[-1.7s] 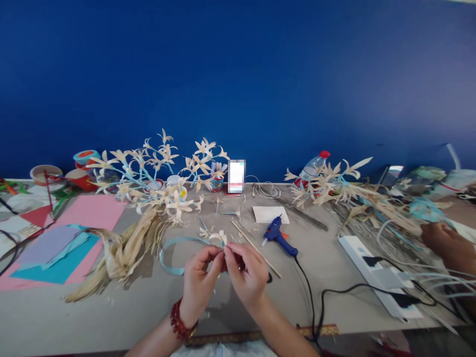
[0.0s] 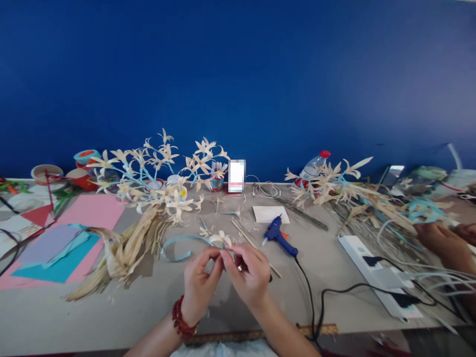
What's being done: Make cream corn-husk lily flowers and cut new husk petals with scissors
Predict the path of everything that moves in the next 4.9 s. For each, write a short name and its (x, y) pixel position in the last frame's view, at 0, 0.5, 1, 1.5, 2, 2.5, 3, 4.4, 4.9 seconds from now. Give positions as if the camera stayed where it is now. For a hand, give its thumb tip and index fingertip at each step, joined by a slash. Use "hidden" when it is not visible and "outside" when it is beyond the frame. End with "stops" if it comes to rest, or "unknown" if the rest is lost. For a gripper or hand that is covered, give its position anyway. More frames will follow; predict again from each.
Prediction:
cream corn-husk lily flower: (222, 240) (224, 243) (225, 244) (226, 245) (220, 246) (216, 250) (213, 250) (211, 244) (209, 249)
left hand: (221, 256)/(226, 258) (222, 259)/(227, 258) (224, 258)/(226, 266) (218, 250)/(220, 244) (218, 250)/(220, 244) (215, 252)/(217, 242) (214, 251)/(212, 244) (212, 248)/(209, 242) (209, 253)/(207, 248)
right hand: (226, 252)/(226, 251) (226, 251)/(227, 257) (226, 251)/(225, 248) (227, 250)/(228, 254) (224, 254)/(225, 258) (223, 253)/(224, 258) (219, 252)/(218, 256) (219, 246)/(220, 249) (218, 250)/(219, 251)

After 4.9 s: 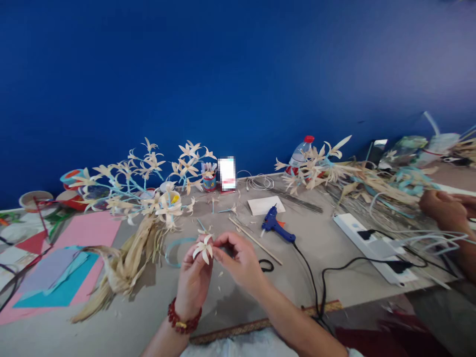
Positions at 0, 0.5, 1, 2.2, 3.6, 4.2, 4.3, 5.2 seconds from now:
light blue paper strip: (174, 244) (174, 244) (175, 246) (176, 253) stops
right hand: (212, 248)/(214, 250) (213, 251)/(215, 256) (215, 251)/(218, 256) (213, 257)/(217, 261) (211, 258)/(214, 257) (216, 254)/(218, 258) (217, 253)/(219, 259) (218, 255)/(214, 256)

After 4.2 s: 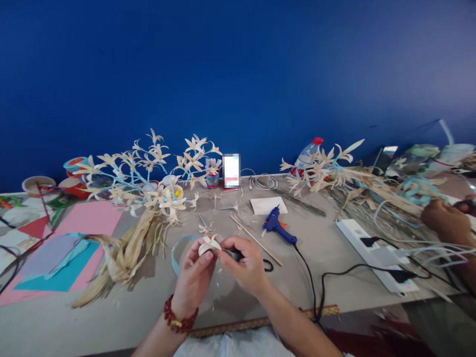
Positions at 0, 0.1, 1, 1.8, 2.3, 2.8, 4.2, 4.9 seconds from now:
cream corn-husk lily flower: (209, 246) (209, 245) (208, 244) (203, 254) (209, 243) (216, 231) (219, 229) (221, 230)
light blue paper strip: (176, 246) (176, 246) (175, 248) (171, 254) (172, 255) (177, 245) stops
left hand: (211, 251)/(208, 237) (211, 250)/(207, 239) (209, 250)/(206, 245) (205, 258)/(204, 253) (212, 249)/(209, 243) (218, 236)/(213, 233) (220, 240)/(221, 239) (219, 239)/(221, 241)
right hand: (218, 251)/(220, 255) (219, 250)/(221, 256) (220, 253)/(216, 253) (214, 261)/(210, 260) (220, 247)/(221, 251) (222, 236)/(223, 239) stops

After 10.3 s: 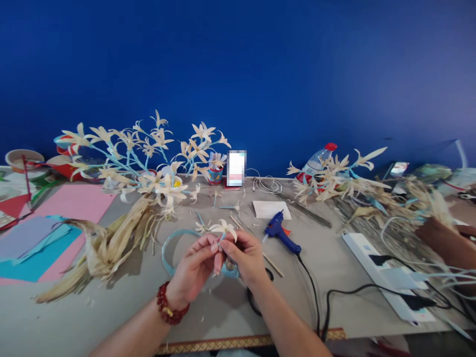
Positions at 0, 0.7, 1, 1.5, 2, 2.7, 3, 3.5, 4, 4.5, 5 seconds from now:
cream corn-husk lily flower: (224, 230) (213, 231) (213, 231) stops
left hand: (218, 243)/(218, 248) (213, 237)/(211, 235) (212, 236)/(211, 234) (215, 238)/(216, 237) (214, 238)/(215, 232) (215, 241)/(218, 229) (214, 240)/(216, 229) (214, 241)/(217, 239) (215, 240)/(215, 229) (214, 240)/(219, 238) (213, 240)/(215, 229)
right hand: (221, 242)/(222, 246) (215, 242)/(214, 249) (216, 242)/(217, 246) (217, 245)/(220, 252) (217, 245)/(219, 250) (218, 248)/(228, 256) (217, 248)/(222, 254) (217, 249)/(223, 252) (217, 247)/(224, 255) (217, 250)/(224, 252) (216, 249)/(220, 253)

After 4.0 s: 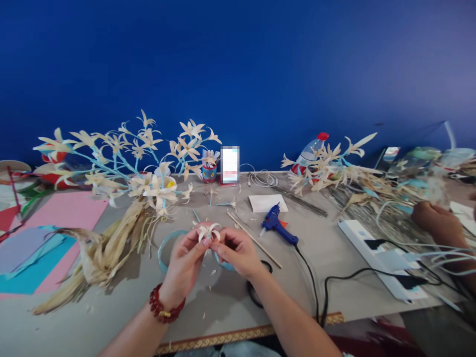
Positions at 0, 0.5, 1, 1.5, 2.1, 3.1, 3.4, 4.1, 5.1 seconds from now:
cream corn-husk lily flower: (208, 233) (205, 234) (205, 232) (200, 233) (205, 231) (205, 231) (201, 231) (206, 238) (204, 244)
left hand: (210, 238)/(210, 227) (208, 238)/(214, 235) (208, 238)/(209, 227) (208, 237)/(212, 239) (208, 238)/(213, 227) (209, 236)/(212, 235) (208, 237)/(211, 240) (210, 242)/(207, 233) (207, 244)/(210, 246)
right hand: (212, 244)/(220, 252) (212, 248)/(220, 249) (211, 246)/(216, 250) (211, 247)/(217, 250) (210, 246)/(216, 250) (210, 245)/(217, 250) (211, 245)/(214, 249) (213, 247)/(213, 251) (209, 250)/(206, 254)

